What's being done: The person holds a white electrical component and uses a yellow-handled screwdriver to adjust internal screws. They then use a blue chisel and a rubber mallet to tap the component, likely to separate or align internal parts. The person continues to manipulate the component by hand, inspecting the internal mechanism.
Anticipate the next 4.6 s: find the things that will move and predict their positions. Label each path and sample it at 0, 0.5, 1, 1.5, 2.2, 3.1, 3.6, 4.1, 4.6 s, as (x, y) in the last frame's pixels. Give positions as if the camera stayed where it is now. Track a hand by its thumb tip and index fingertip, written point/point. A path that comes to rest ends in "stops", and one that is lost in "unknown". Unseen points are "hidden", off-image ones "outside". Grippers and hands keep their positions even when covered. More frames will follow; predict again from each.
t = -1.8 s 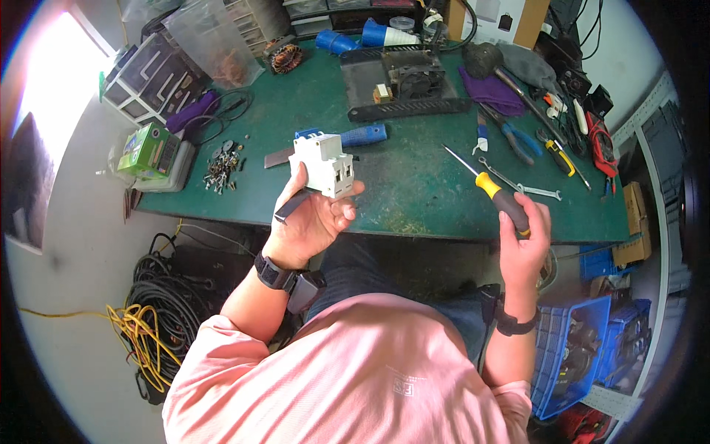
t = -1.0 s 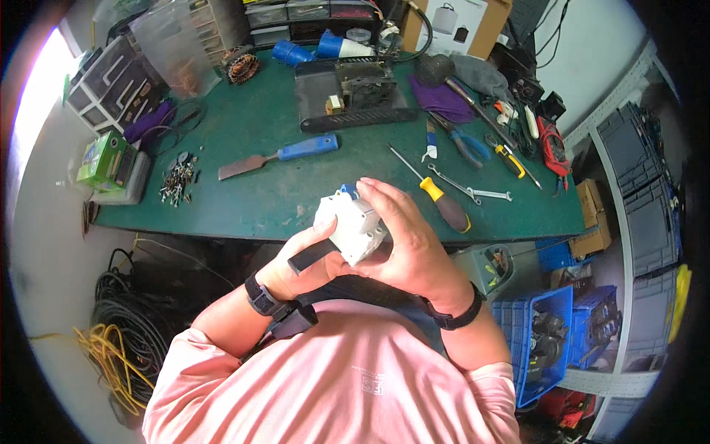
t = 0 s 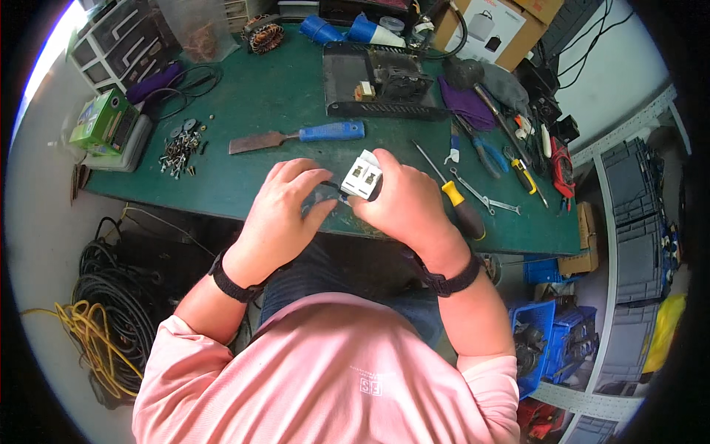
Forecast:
left hand: (328, 206)/(325, 175) (336, 198)/(343, 162) (345, 195)/(368, 160) (342, 201)/(364, 164) (346, 195)/(364, 160) (344, 198)/(362, 163) (347, 203)/(363, 164) (348, 202)/(363, 161) (337, 212)/(324, 195)
right hand: (359, 196)/(379, 169) (361, 203)/(376, 160) (357, 199)/(370, 170) (362, 202)/(369, 173) (366, 199)/(370, 165) (356, 199)/(373, 173) (359, 201)/(370, 173) (358, 202)/(369, 167) (366, 215)/(377, 204)

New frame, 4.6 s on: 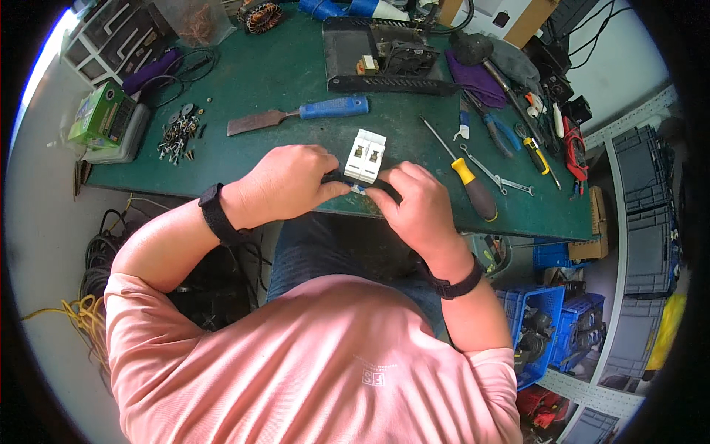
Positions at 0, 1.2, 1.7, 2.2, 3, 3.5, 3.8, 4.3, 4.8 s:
white circuit breaker with black strip: (364, 159) (366, 142) (363, 146) (367, 152) (378, 123) (353, 151) (353, 158) (364, 190) (367, 189)
left hand: (340, 191)/(327, 174) (356, 162)/(338, 159) (359, 164)/(341, 164) (358, 175)/(341, 187) (376, 158)/(360, 159) (331, 181)/(342, 172) (332, 189)/(341, 179) (340, 213)/(351, 202) (350, 218)/(360, 208)
right hand: (371, 194)/(384, 182) (372, 165)/(382, 165) (373, 168)/(386, 169) (374, 178)/(386, 179) (393, 159)/(408, 166) (429, 188)/(391, 233) (416, 200)/(395, 254) (418, 225)/(394, 275) (419, 237)/(397, 272)

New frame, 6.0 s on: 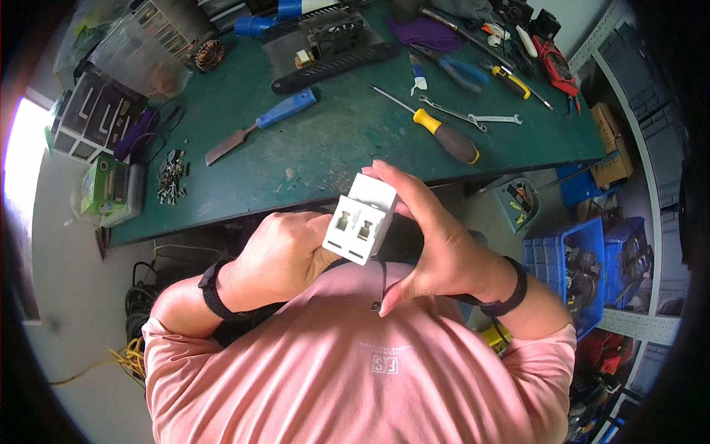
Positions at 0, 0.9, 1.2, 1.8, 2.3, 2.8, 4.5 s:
white circuit breaker with black strip: (361, 219) (366, 221) (365, 219) (382, 213) (372, 215) (363, 214) (337, 225)
left hand: (349, 248)/(341, 238) (357, 248)/(357, 238) (356, 246)/(362, 238) (368, 260)/(370, 251) (362, 235)/(353, 221) (327, 214)/(374, 162) (290, 213)/(334, 190)
right hand: (383, 319)/(377, 162) (361, 299)/(368, 193) (357, 283)/(366, 194) (382, 290)/(377, 180) (373, 289)/(366, 183) (380, 289)/(352, 172) (329, 274)/(329, 194)

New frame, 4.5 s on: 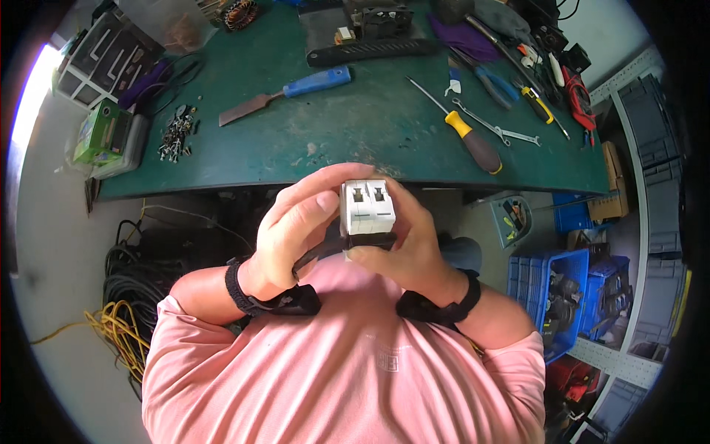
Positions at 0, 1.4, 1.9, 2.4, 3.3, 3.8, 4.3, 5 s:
white circuit breaker with black strip: (367, 211) (382, 174) (372, 158) (369, 139) (354, 150) (367, 172) (370, 184) (377, 187)
left hand: (325, 191)/(369, 174) (324, 131)/(381, 138) (312, 130)/(365, 135) (318, 107)/(361, 99) (309, 128)/(337, 101) (312, 123)/(362, 122) (321, 127)/(367, 141) (326, 130)/(371, 147)
right hand: (349, 261)/(358, 178) (363, 177)/(376, 142) (339, 171)/(366, 134) (354, 138)/(372, 106) (370, 137)/(368, 110) (363, 157)/(363, 142) (365, 174)/(364, 162) (374, 178)/(374, 161)

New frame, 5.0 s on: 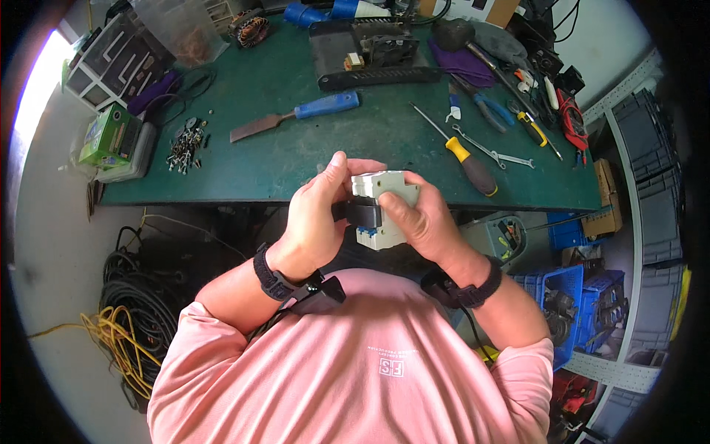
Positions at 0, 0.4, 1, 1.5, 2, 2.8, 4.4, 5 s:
white circuit breaker with black strip: (382, 208) (386, 208) (385, 198) (368, 159) (374, 165) (379, 162) (362, 165) (369, 169)
blue-handled chisel: (295, 113) (295, 113) (295, 113) (295, 113) (295, 113) (295, 113) (354, 73) (414, 123)
left hand: (337, 153)/(377, 170) (340, 152)/(380, 167) (347, 139)/(382, 157) (348, 163)/(338, 130) (361, 164)/(356, 133) (365, 150)/(361, 132) (277, 177)/(272, 163) (357, 199)/(334, 147)
right hand: (380, 199)/(379, 183) (376, 204)/(384, 180) (374, 190)/(385, 172) (361, 143)/(382, 144) (371, 155)/(396, 155) (519, 173)/(527, 164) (455, 74)/(444, 49) (524, 155)/(528, 108)

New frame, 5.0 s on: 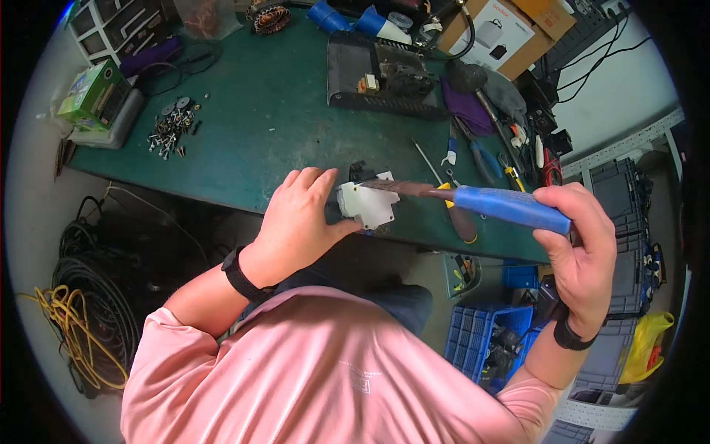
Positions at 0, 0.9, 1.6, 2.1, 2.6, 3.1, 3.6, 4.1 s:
blue-handled chisel: (457, 196) (416, 208) (367, 163) (356, 157) (385, 136) (416, 121) (414, 115) (400, 100)
black rubber mallet: (485, 102) (485, 102) (485, 102) (486, 102) (501, 91) (634, 136) (661, 137) (646, 155)
left hand: (347, 227)/(334, 170) (343, 215)/(339, 178) (427, 204)/(419, 178) (417, 188)/(411, 174) (416, 171)/(408, 161) (435, 150)/(412, 143) (428, 139)/(407, 134) (424, 118)/(404, 113)
right hand: (530, 236)/(543, 196) (471, 242)/(490, 191) (547, 149)/(548, 130) (500, 134)/(499, 133) (518, 120)/(519, 118) (597, 177)/(578, 185) (617, 226)/(612, 205) (612, 226)/(609, 210)

